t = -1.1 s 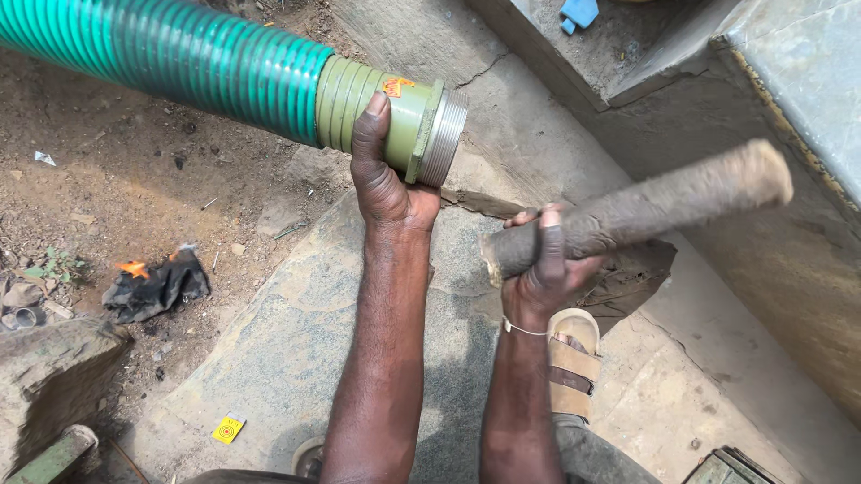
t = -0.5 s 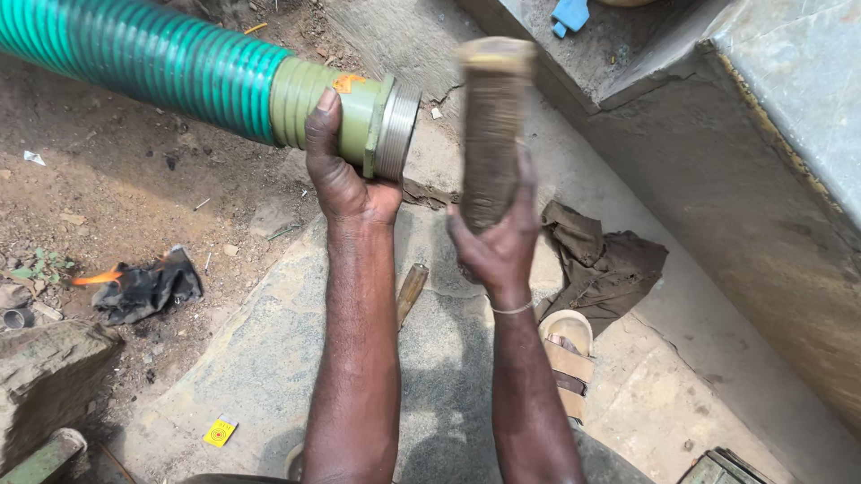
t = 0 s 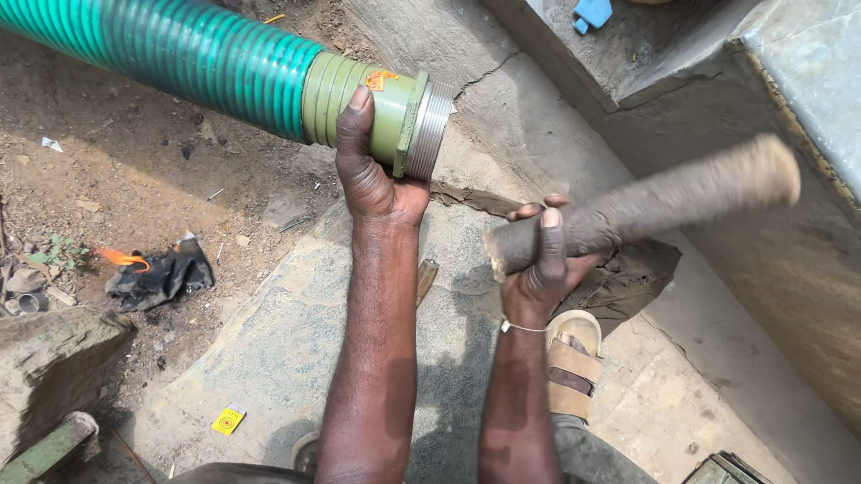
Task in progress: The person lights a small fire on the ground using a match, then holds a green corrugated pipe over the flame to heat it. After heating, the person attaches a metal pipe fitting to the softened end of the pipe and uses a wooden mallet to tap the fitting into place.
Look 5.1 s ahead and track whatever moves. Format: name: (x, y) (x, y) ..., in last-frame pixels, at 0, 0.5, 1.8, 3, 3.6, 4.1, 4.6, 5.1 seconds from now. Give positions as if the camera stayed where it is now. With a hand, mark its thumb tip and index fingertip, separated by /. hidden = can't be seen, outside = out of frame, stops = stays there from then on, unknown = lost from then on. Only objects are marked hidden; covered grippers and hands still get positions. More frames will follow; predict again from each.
green corrugated pipe: (168, 48) (175, 41) (157, 53) (119, 44) (128, 44) (106, 39) (108, 42) (75, 28)
olive threaded metal pipe fitting: (387, 117) (383, 113) (337, 100) (294, 90) (309, 97) (306, 94) (298, 97) (269, 82)
thick wooden stick mallet: (643, 207) (528, 189) (447, 127) (400, 124) (630, 192) (557, 237) (387, 139) (403, 127)
left hand: (356, 98)/(372, 75) (342, 92)/(359, 73) (306, 80)/(331, 59) (266, 70)/(293, 53) (273, 73)/(298, 56) (261, 73)/(283, 51) (234, 71)/(281, 50) (228, 64)/(271, 38)
right hand: (514, 199)/(562, 180) (437, 227)/(510, 190) (417, 211)/(485, 162) (383, 203)/(447, 140) (495, 200)/(530, 186) (447, 207)/(511, 195) (386, 211)/(450, 168) (408, 211)/(477, 166)

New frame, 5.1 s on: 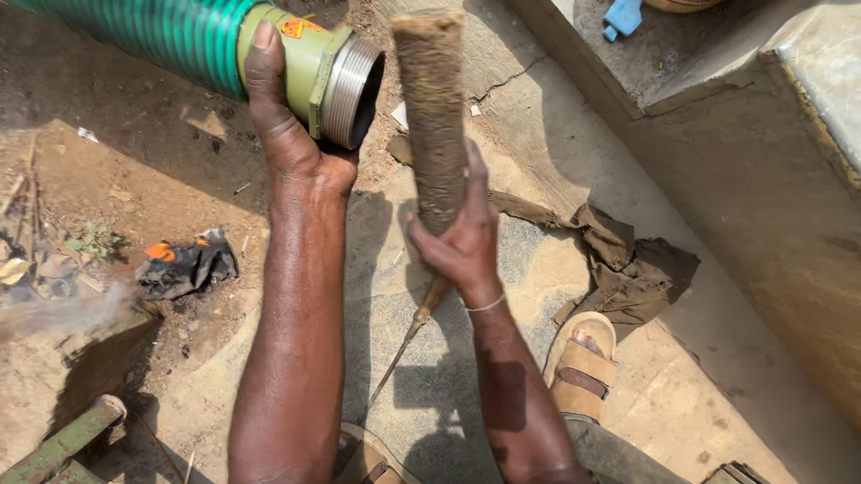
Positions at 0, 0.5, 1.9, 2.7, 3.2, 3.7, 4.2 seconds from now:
green corrugated pipe: (141, 21) (131, 19) (91, 20) (62, 5) outside outside outside
olive threaded metal pipe fitting: (315, 77) (307, 62) (290, 78) (253, 72) (301, 54) (281, 35) (234, 46)
thick wooden stick mallet: (436, 124) (534, 120) (681, 102) (396, 93) (475, 76) (557, 29) (656, 29)
left hand: (283, 58)/(315, 34) (266, 35)/(297, 13) (226, 34)/(270, 20) (194, 8)/(253, 7) outside outside outside
right hand: (438, 205)/(507, 163) (473, 202)/(566, 144) (529, 195)/(626, 151) (393, 188)/(463, 96) (445, 178)/(516, 98) (494, 151)/(595, 81) (536, 144)/(623, 83)

